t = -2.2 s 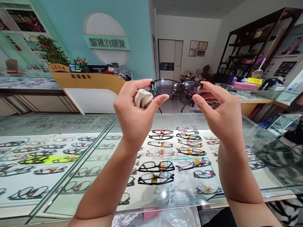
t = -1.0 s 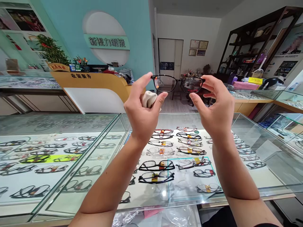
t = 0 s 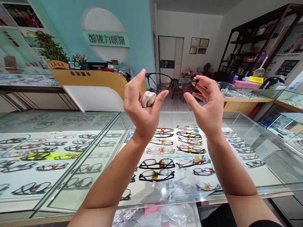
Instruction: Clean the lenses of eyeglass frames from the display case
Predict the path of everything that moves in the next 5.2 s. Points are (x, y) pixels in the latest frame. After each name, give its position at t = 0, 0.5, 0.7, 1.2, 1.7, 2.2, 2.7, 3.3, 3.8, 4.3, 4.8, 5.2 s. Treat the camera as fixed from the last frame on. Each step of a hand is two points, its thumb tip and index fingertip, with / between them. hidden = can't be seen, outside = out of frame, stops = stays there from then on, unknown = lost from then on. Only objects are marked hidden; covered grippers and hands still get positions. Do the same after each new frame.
black-framed eyeglasses: (172, 83) (173, 83) (172, 84) (173, 84) (174, 86) (177, 87) (182, 95) (185, 101) (193, 101) (192, 126) (200, 153) (200, 170)
cream cleaning cloth: (149, 99) (151, 98) (151, 98) (151, 99) (151, 98) (153, 100) (160, 102) (162, 103) (159, 104) (180, 137) (191, 154) (199, 167)
left hand: (167, 97)/(144, 73) (167, 94)/(146, 72) (168, 95)/(145, 73) (169, 95)/(145, 72) (169, 95)/(148, 72) (170, 95)/(151, 76) (178, 101)/(166, 81) (186, 113)/(170, 86) (181, 103)/(166, 85) (207, 138)/(193, 137) (198, 158)/(194, 158) (197, 170)/(194, 172)
right hand: (186, 96)/(194, 75) (187, 95)/(195, 71) (187, 95)/(194, 71) (202, 87)/(196, 75) (198, 87)/(194, 78) (203, 85)/(198, 81) (186, 97)/(184, 96) (186, 101)/(186, 106) (195, 100)/(194, 104) (196, 136)/(191, 133) (212, 124)/(219, 135) (211, 127)/(217, 136)

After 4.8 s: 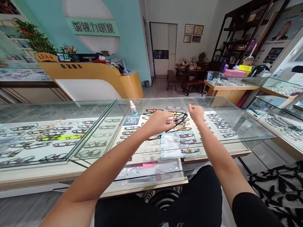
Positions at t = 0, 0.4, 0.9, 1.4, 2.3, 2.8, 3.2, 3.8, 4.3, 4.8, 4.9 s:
black-framed eyeglasses: (176, 120) (179, 135) stops
thin clear-rimmed eyeglasses: (187, 134) (187, 134) (187, 134) (187, 134) (183, 121) (184, 121) (182, 116) (173, 103) (144, 93) (139, 89) (140, 90)
cream cleaning cloth: (169, 120) (179, 132) (177, 127) (176, 123) (177, 128) (176, 125) (176, 120) (165, 106) (144, 104) (149, 109) (149, 109)
left hand: (174, 122)/(172, 123) (177, 135)/(175, 135) (176, 131)/(175, 130) (175, 126)/(173, 126) (178, 133)/(174, 133) (177, 130)/(174, 129) (176, 125)/(174, 123) (176, 111)/(172, 112) (155, 101)/(152, 104) (159, 107)/(157, 109) (159, 107)/(157, 109)
right hand: (191, 103)/(194, 111) (192, 108)/(195, 113) (191, 108)/(195, 113) (187, 110)/(193, 114) (188, 111)/(194, 115) (188, 111)/(193, 115) (188, 111)/(193, 115) (191, 106)/(197, 112) (159, 101)/(169, 108) (157, 110)/(160, 112) (157, 110)/(160, 113)

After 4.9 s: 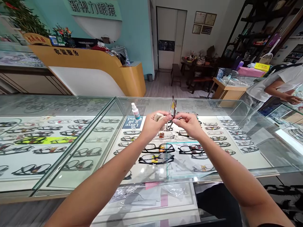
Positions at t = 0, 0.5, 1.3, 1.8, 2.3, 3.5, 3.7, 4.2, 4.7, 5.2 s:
thin clear-rimmed eyeglasses: (173, 113) (171, 108) (174, 114) (175, 114) (166, 105) (183, 107) (183, 108) (184, 106) (184, 106) (179, 108)
cream cleaning cloth: (159, 117) (158, 116) (162, 119) (162, 119) (158, 118) (133, 111) (122, 110) (117, 121) (116, 124) (116, 124)
small white spray bottle: (135, 112) (135, 112) (135, 112) (135, 112) (135, 112) (135, 112) (135, 112) (135, 112) (136, 106) (145, 110)
left hand: (175, 117)/(169, 117) (169, 112)/(166, 113) (175, 118)/(170, 120) (175, 118)/(171, 120) (169, 110)/(164, 112) (134, 91)/(136, 98) (116, 96)/(117, 102) (137, 119)/(129, 106) (142, 108)/(140, 106) (137, 89)/(148, 114)
right hand: (171, 120)/(173, 122) (179, 111)/(180, 114) (175, 117)/(183, 103) (177, 116)/(180, 103) (183, 117)/(184, 101) (176, 117)/(174, 110) (178, 116)/(175, 109) (179, 115)/(176, 109) (180, 115)/(177, 112) (177, 116)/(172, 115)

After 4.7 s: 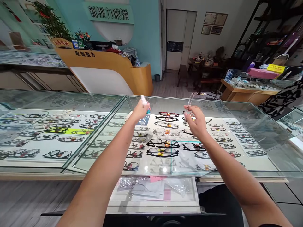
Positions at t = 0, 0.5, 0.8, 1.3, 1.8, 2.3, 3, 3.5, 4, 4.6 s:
thin clear-rimmed eyeglasses: (190, 105) (185, 107) (180, 112) (178, 114) (183, 111) (185, 110) stops
cream cleaning cloth: (129, 117) (129, 117) (129, 117) (129, 117) (129, 117) (129, 117) (129, 117) (133, 116) (144, 114) (165, 110)
small white spray bottle: (145, 104) (154, 107) (162, 113) (166, 115) (171, 119) (125, 98) (123, 104) stops
left hand: (150, 105)/(148, 104) (149, 88)/(156, 111) (165, 100)/(165, 118) (169, 104)/(167, 121) (177, 112)/(168, 126) (130, 102)/(128, 98) (127, 108)/(122, 104) (137, 107)/(135, 102) unknown
right hand: (185, 113)/(182, 110) (182, 114)/(178, 113) (179, 117)/(175, 120) (178, 118)/(172, 121) (182, 113)/(176, 115) (183, 113)/(177, 114) stops

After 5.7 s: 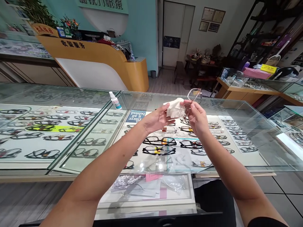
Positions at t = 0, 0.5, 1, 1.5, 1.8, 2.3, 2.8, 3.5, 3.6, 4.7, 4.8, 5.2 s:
thin clear-rimmed eyeglasses: (192, 103) (185, 104) (183, 106) (184, 106) (184, 106) (183, 106) stops
cream cleaning cloth: (175, 108) (166, 108) (170, 112) (171, 110) (173, 112) (177, 116) (176, 116) (177, 117) (176, 117) (178, 117) (178, 118) (174, 116)
left hand: (171, 102)/(177, 106) (172, 105)/(168, 106) (175, 110)/(173, 113) (178, 115)/(179, 110) (176, 110)/(178, 114) (181, 113)/(178, 118) (183, 116)/(185, 116) (187, 122)/(180, 122) (187, 121)/(179, 121) (182, 113)/(182, 116) (185, 118)/(182, 118) (181, 110)/(180, 117)
right hand: (190, 103)/(184, 103) (183, 109)/(175, 110) (181, 111)/(174, 112) (184, 107)/(177, 109) (182, 109)/(175, 110) (182, 110)/(176, 111) (181, 111)/(174, 113) (181, 110)/(174, 110) (179, 111)/(173, 109) (182, 109)/(173, 111) (183, 108)/(174, 110) (180, 111)/(172, 116)

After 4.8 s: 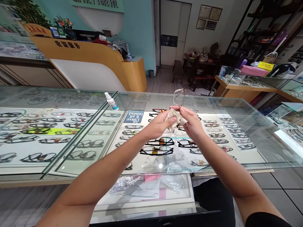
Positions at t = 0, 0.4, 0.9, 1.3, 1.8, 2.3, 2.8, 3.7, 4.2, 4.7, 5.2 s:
thin clear-rimmed eyeglasses: (178, 105) (177, 107) (182, 102) (174, 109) (171, 113) (171, 115) (171, 116) (170, 123) (185, 97) (187, 73) (185, 83)
cream cleaning cloth: (174, 118) (170, 116) (173, 111) (163, 104) (166, 105) (165, 108) (167, 107) (163, 109) (143, 90) (108, 58) (143, 76)
left hand: (181, 118)/(179, 118) (177, 110)/(177, 117) (169, 103)/(176, 108) (157, 93)/(164, 99) (166, 101)/(168, 109) (176, 112)/(168, 111) (175, 113)/(169, 110) (168, 104)/(162, 114) (152, 85)/(153, 83) (157, 68)/(140, 28) (177, 92)/(165, 66)
right hand: (179, 108)/(170, 110) (176, 111)/(168, 116) (182, 106)/(174, 107) (174, 113)/(167, 116) (171, 115)/(165, 120) (171, 117)/(167, 125) (173, 115)/(170, 123) (170, 119)/(166, 127) (189, 95)/(180, 105) (189, 58)/(182, 93) (184, 73)/(185, 100)

